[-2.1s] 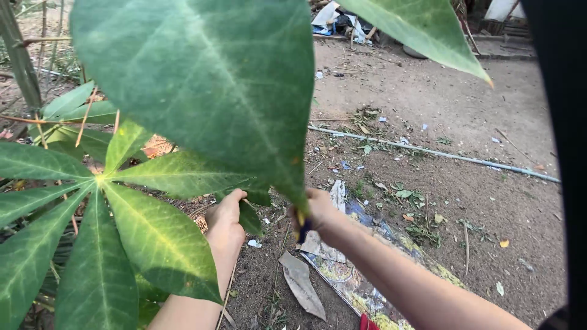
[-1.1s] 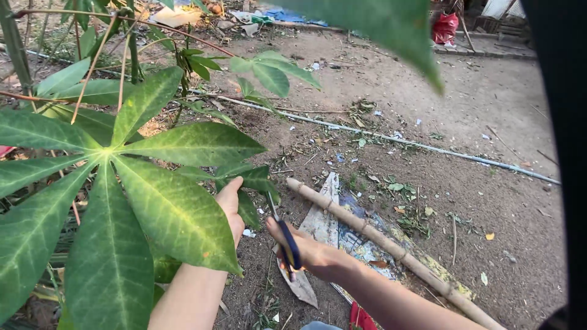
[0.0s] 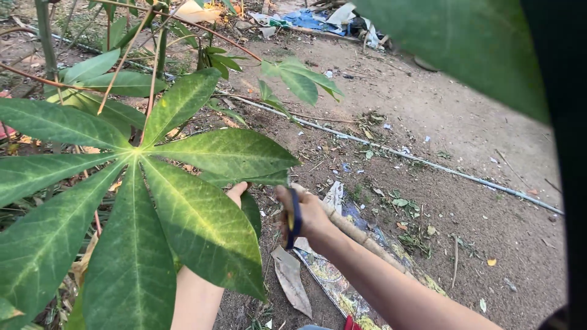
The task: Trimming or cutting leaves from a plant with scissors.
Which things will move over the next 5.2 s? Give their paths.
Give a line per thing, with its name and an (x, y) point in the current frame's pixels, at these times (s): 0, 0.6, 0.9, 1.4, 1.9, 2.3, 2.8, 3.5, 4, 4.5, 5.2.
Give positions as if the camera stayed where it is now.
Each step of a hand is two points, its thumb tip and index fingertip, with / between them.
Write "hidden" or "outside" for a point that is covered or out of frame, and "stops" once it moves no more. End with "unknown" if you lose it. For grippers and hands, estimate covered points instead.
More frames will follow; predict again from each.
blue and yellow scissors: (292, 213) (278, 229) (319, 233) (302, 228) (284, 250) (316, 252) (301, 224) (291, 231) (272, 245) (293, 248) (297, 225)
dark green cassava leaf: (248, 186) (246, 213) (237, 189) (263, 198) (265, 192) (244, 189) (247, 186) (262, 195) (254, 196) (245, 190) (244, 175)
left hand: (232, 185)/(230, 199) (235, 189)/(230, 192) (227, 187)/(215, 192) (245, 189)/(241, 191) (251, 187)/(248, 185) (242, 189)/(237, 189) (245, 186)/(244, 187) (243, 190)/(245, 189) (244, 191)/(242, 197) (241, 190)/(236, 199) (243, 176)/(240, 182)
right hand: (277, 191)/(276, 210) (263, 206)/(262, 236) (322, 199)/(309, 217) (289, 207)/(287, 225) (280, 224)/(271, 248) (320, 215)/(306, 234) (286, 207)/(284, 222) (279, 210)/(273, 227) (271, 221)/(259, 244) (294, 222)/(279, 242) (293, 198)/(282, 219)

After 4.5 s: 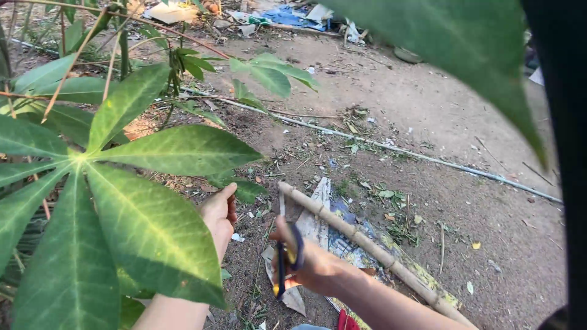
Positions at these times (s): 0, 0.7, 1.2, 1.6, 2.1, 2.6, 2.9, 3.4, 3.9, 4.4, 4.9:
blue and yellow scissors: (286, 242) (289, 219) (288, 224) (273, 232) (294, 251) (288, 248) (315, 225) (307, 220) (331, 266) (354, 236) (334, 327)
dark green cassava leaf: (237, 185) (236, 170) (220, 172) (204, 174) hidden hidden hidden hidden hidden hidden hidden
green lobed cassava leaf: hidden hidden hidden hidden (250, 161) (254, 189) (264, 183) (266, 166) (259, 184) (274, 221) (272, 242)
left hand: (233, 186)/(228, 194) (234, 172)/(231, 178) (221, 152)/(197, 151) unknown
right hand: (287, 216)/(272, 237) (285, 192)/(275, 213) (278, 201)/(273, 217) (269, 203)/(260, 223) (288, 221)/(279, 242) (273, 230)/(270, 242) (301, 200)/(300, 220) (297, 206)/(294, 226) (324, 239)/(313, 261) (343, 221)/(330, 236) (317, 316)/outside

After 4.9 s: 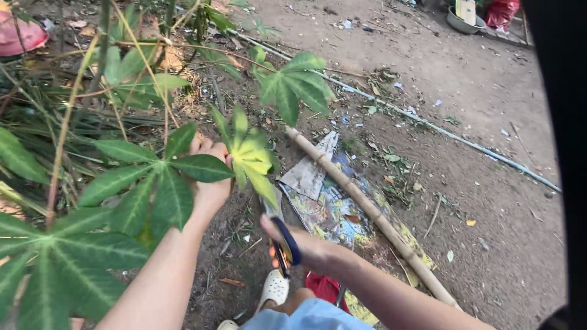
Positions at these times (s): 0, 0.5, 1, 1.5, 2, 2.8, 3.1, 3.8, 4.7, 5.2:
blue and yellow scissors: (282, 234) (310, 209) (334, 175) (307, 165) (300, 193) (295, 178) (316, 203) (313, 189) (294, 170) (288, 184)
green lobed cassava leaf: (244, 156) (238, 168) (244, 171) (253, 160) (250, 159) (245, 166) (237, 169) (235, 168) (241, 170) (239, 174)
left hand: (231, 159)/(222, 158) (228, 171)/(221, 170) (231, 177)/(225, 177) (239, 166)/(235, 164) (238, 163)/(235, 161) (231, 171)/(230, 167) (228, 180)/(226, 170) (223, 178)/(223, 168) (229, 182)/(229, 172) (230, 172)/(228, 171)
right hand: (266, 218)/(267, 244) (309, 183)/(295, 202) (324, 156)/(311, 173) (297, 150)/(293, 171) (290, 176)/(291, 204) (287, 169)/(285, 187) (307, 183)/(306, 207) (304, 173)/(302, 196) (281, 160)/(281, 178) (280, 177)/(278, 190)

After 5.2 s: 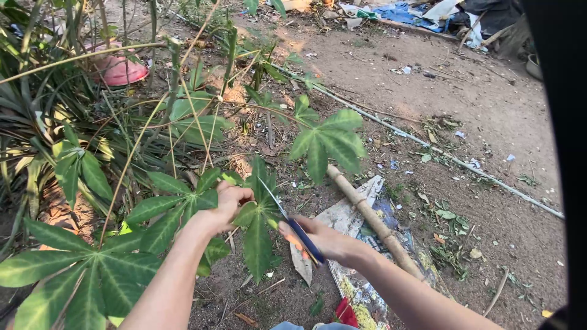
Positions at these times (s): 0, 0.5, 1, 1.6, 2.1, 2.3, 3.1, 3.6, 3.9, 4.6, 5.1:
blue and yellow scissors: (293, 229) (311, 221) (333, 212) (299, 216) (302, 211) (323, 208) (310, 230) (294, 229) (296, 241) (308, 267) (316, 220)
green lobed cassava leaf: (258, 208) (252, 211) (247, 215) (249, 210) (245, 208) (244, 203) (246, 190) (251, 190) (243, 187) (243, 180) (245, 187)
left hand: (250, 205)/(248, 204) (247, 212)/(246, 208) (241, 213)/(241, 211) (244, 209)/(245, 206) (239, 209)/(239, 209) (233, 201)/(228, 203) (235, 186)/(232, 187) (240, 187)/(237, 188) (229, 184)/(228, 186) (224, 179)/(216, 177) (231, 189)/(223, 186)
right hand: (283, 223)/(285, 233) (300, 217)/(304, 209) (316, 208)/(322, 206) (285, 225)/(292, 196) (287, 217)/(285, 206) (305, 206)/(306, 214) (299, 221)/(292, 234) (280, 217)/(277, 225) (283, 227)/(281, 240) (306, 240)/(289, 251) (309, 198)/(296, 216)

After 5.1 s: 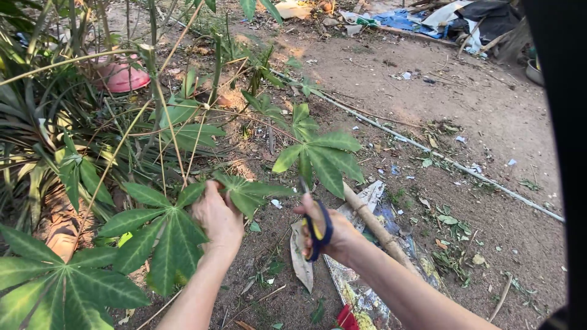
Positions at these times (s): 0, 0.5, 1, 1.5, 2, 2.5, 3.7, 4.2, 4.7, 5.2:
blue and yellow scissors: (315, 223) (298, 255) (307, 257) (311, 223) (286, 238) (284, 264) (296, 233) (283, 225) (305, 231) (308, 227)
green lobed cassava leaf: (243, 191) (245, 188) (233, 186) (247, 189) (251, 185) (238, 187) (238, 192) (250, 178) (251, 175) (249, 187)
left hand: (230, 193)/(222, 191) (229, 187)/(221, 184) (218, 189)/(214, 182) (234, 192)/(224, 182) (241, 191)/(232, 183) (228, 191)/(215, 181) (229, 196)/(219, 191) (245, 184)/(237, 180) (242, 177)/(237, 172) (241, 187)/(237, 184)
right hand: (307, 201)/(295, 219) (292, 229)/(277, 245) (303, 231)/(290, 245) (301, 202)/(292, 219) (281, 210)/(269, 233) (280, 232)/(271, 253) (288, 209)/(277, 222) (275, 203)/(266, 227) (299, 209)/(286, 227) (299, 204)/(288, 226)

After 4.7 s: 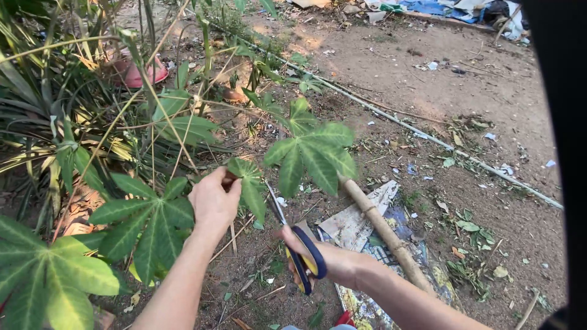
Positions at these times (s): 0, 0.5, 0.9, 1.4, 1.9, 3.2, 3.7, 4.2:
blue and yellow scissors: (297, 246) (302, 241) (276, 230) (275, 223) (291, 194) (259, 174) (250, 157) (259, 194)
green lobed cassava leaf: (249, 182) (248, 193) (252, 200) (249, 180) (240, 158) (235, 133) (226, 116) (238, 155)
left hand: (240, 183)/(235, 177) (239, 193)/(236, 189) (246, 191)/(244, 188) (243, 176)/(237, 166) (236, 155)/(229, 148) (251, 142)/(251, 156) (240, 131)/(244, 140) (252, 160)/(251, 170)
right hand: (290, 223)/(281, 238) (292, 217)/(284, 236) (265, 214)/(266, 229) (262, 203)/(267, 230) (280, 174)/(281, 196) unknown

